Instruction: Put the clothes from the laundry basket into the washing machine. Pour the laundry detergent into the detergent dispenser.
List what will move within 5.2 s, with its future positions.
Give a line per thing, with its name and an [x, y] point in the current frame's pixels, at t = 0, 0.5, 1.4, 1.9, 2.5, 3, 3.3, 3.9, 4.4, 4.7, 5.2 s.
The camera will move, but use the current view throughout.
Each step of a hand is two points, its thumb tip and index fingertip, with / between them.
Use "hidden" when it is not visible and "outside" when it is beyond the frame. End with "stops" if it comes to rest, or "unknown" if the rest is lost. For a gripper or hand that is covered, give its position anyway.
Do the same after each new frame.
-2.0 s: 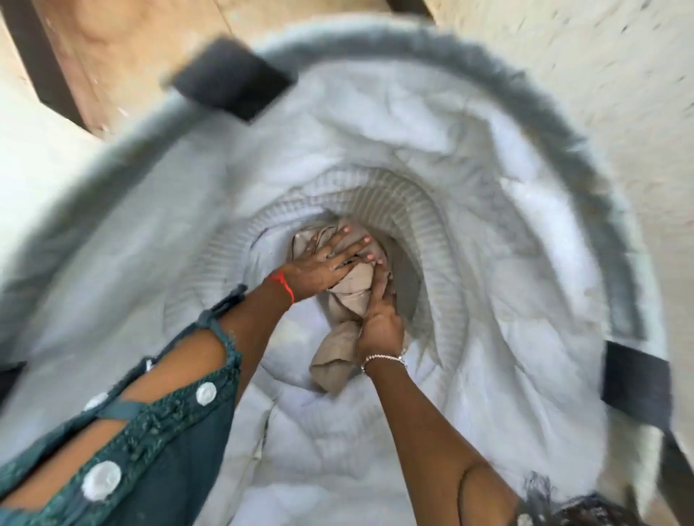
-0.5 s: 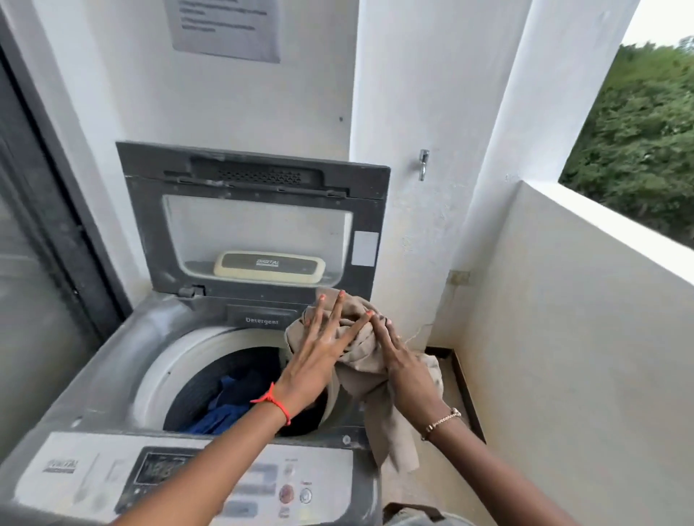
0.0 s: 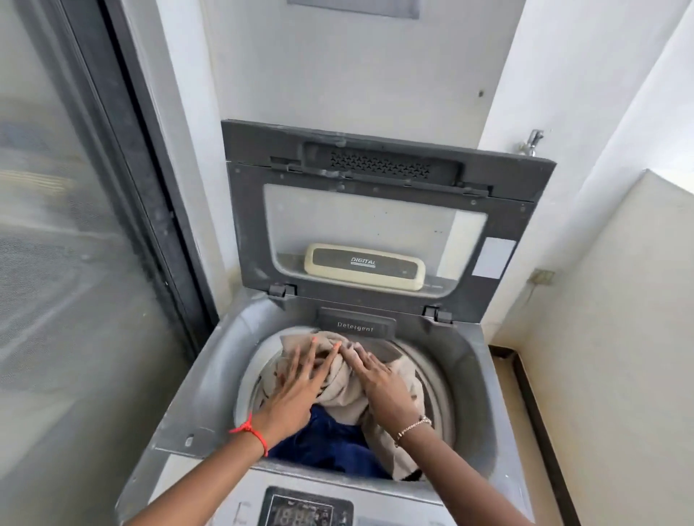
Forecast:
beige garment: [349, 393] [350, 443] [364, 439] stops
left hand: [289, 395]/[330, 342] [330, 444]/[336, 377] [322, 303]/[322, 325] [323, 308]/[326, 317] [317, 330]/[324, 339] [439, 328]/[445, 342] [679, 337]/outside outside outside outside outside
right hand: [373, 379]/[341, 338] [385, 436]/[375, 404] [377, 321]/[379, 332] [378, 320]/[386, 326] [377, 345]/[383, 351] [485, 362]/[476, 361] outside outside outside outside outside

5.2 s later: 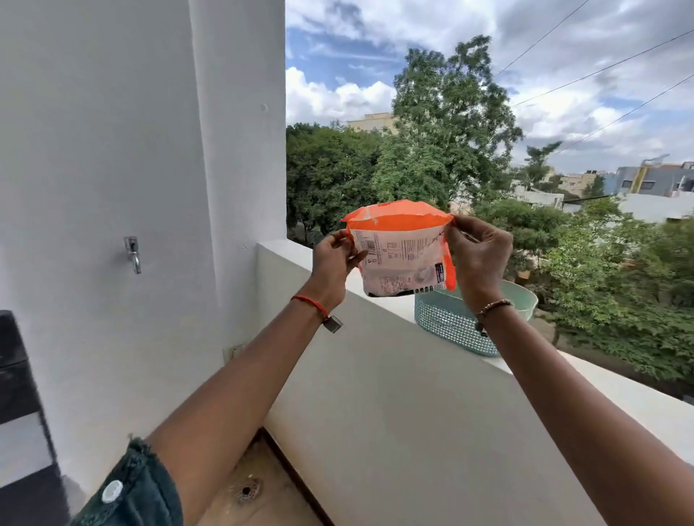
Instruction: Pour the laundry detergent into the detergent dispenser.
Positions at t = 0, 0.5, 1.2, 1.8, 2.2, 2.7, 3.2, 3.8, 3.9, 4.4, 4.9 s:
orange and white detergent packet: [401, 249] outside outside outside outside outside outside outside outside outside [206, 386]
left hand: [350, 240]/[358, 235] outside outside outside outside outside outside outside outside outside [190, 412]/[181, 372]
right hand: [446, 226]/[451, 216] [104, 447]/[91, 440] outside outside outside outside outside outside outside outside [279, 413]/[291, 387]

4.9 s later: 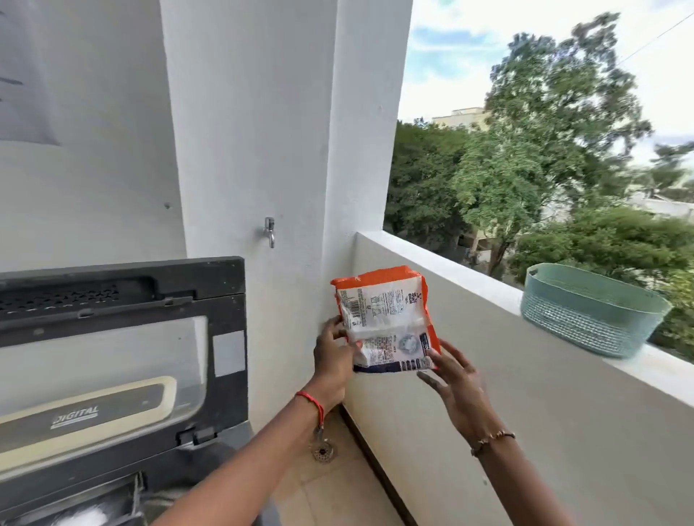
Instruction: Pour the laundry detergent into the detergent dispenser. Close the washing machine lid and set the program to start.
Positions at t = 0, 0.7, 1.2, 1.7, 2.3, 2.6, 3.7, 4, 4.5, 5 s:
orange and white detergent packet: [386, 321] [645, 242] [615, 277] [605, 280] hidden hidden hidden hidden hidden hidden
left hand: [358, 344]/[348, 316] [591, 255]/[585, 233] [581, 286]/[574, 274] [544, 284]/[508, 264] [252, 439]/[212, 379] outside/[41, 488] [30, 523]/outside [33, 519]/outside [33, 518]/outside [30, 358]/outside
right hand: [429, 355]/[431, 341] [672, 295]/[660, 273] [651, 328]/[652, 302] [593, 312]/[616, 282] [259, 429]/[285, 376] [160, 510]/[177, 476] [148, 472]/[158, 474] [151, 465]/[159, 466] [151, 465]/[153, 468] [65, 340]/[69, 305]

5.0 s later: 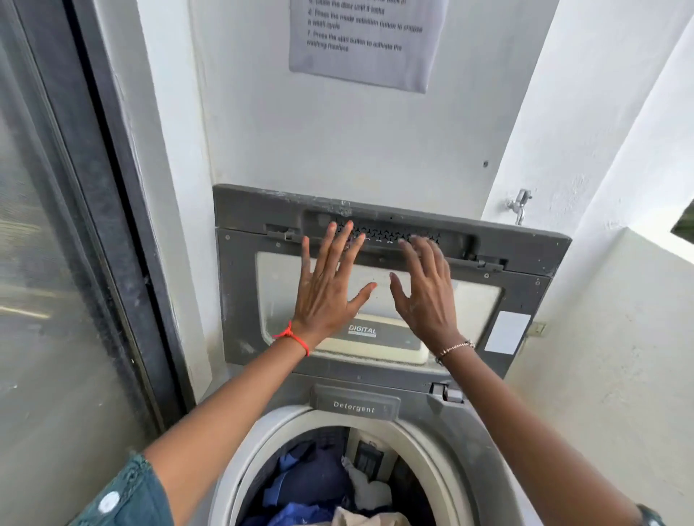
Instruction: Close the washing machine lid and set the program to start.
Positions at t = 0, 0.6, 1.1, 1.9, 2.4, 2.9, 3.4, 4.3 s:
washing machine lid with window: [380, 293] [379, 289] [378, 304] [367, 468] [356, 509] [356, 509] outside outside
left hand: [374, 281]/[359, 233] [383, 249]/[359, 200] [379, 272]/[357, 219] outside/[325, 464] outside outside outside/[324, 524] outside
right hand: [395, 273]/[404, 244] [387, 252]/[412, 207] [408, 276]/[419, 228] outside/[401, 452] outside/[372, 515] outside outside outside

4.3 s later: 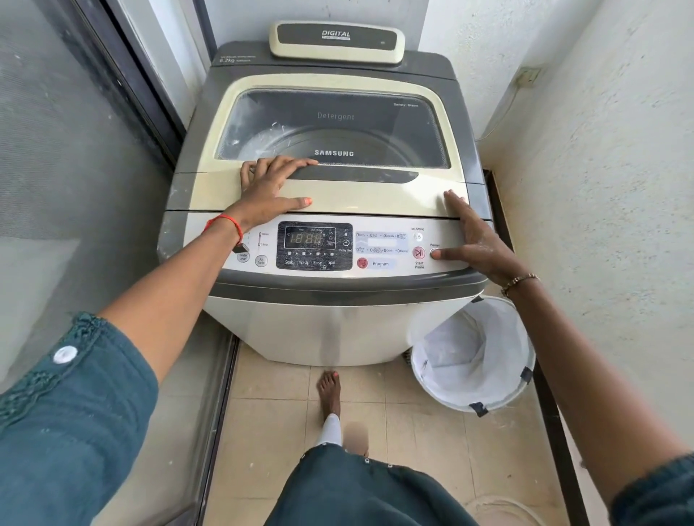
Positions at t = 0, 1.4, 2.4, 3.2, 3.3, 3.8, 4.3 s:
left hand: [314, 202]/[317, 164] [320, 207]/[315, 162] [318, 193]/[337, 193] [306, 187]/[344, 206] [314, 187]/[345, 206] [309, 192]/[342, 209] [313, 196]/[343, 206]
right hand: [432, 259]/[443, 197] [397, 245]/[450, 190] [296, 259]/[347, 183] [290, 250]/[343, 192] stops

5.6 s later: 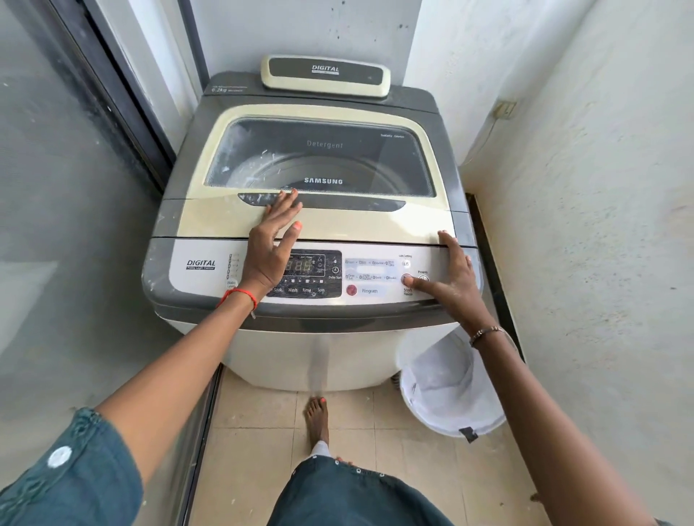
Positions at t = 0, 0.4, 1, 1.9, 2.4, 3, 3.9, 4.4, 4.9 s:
left hand: [301, 225]/[302, 209] [301, 224]/[302, 207] [302, 225]/[302, 206] [302, 225]/[301, 206] [302, 225]/[301, 204] [302, 225]/[300, 203] [290, 184]/[268, 149] [291, 188]/[279, 160] [293, 185]/[279, 163]
right hand: [403, 277]/[439, 231] [407, 276]/[439, 232] [408, 276]/[436, 232] [408, 277]/[434, 234] [408, 276]/[433, 234] [411, 279]/[433, 235] [385, 189]/[405, 159] [385, 190]/[401, 166] [384, 190]/[398, 170]

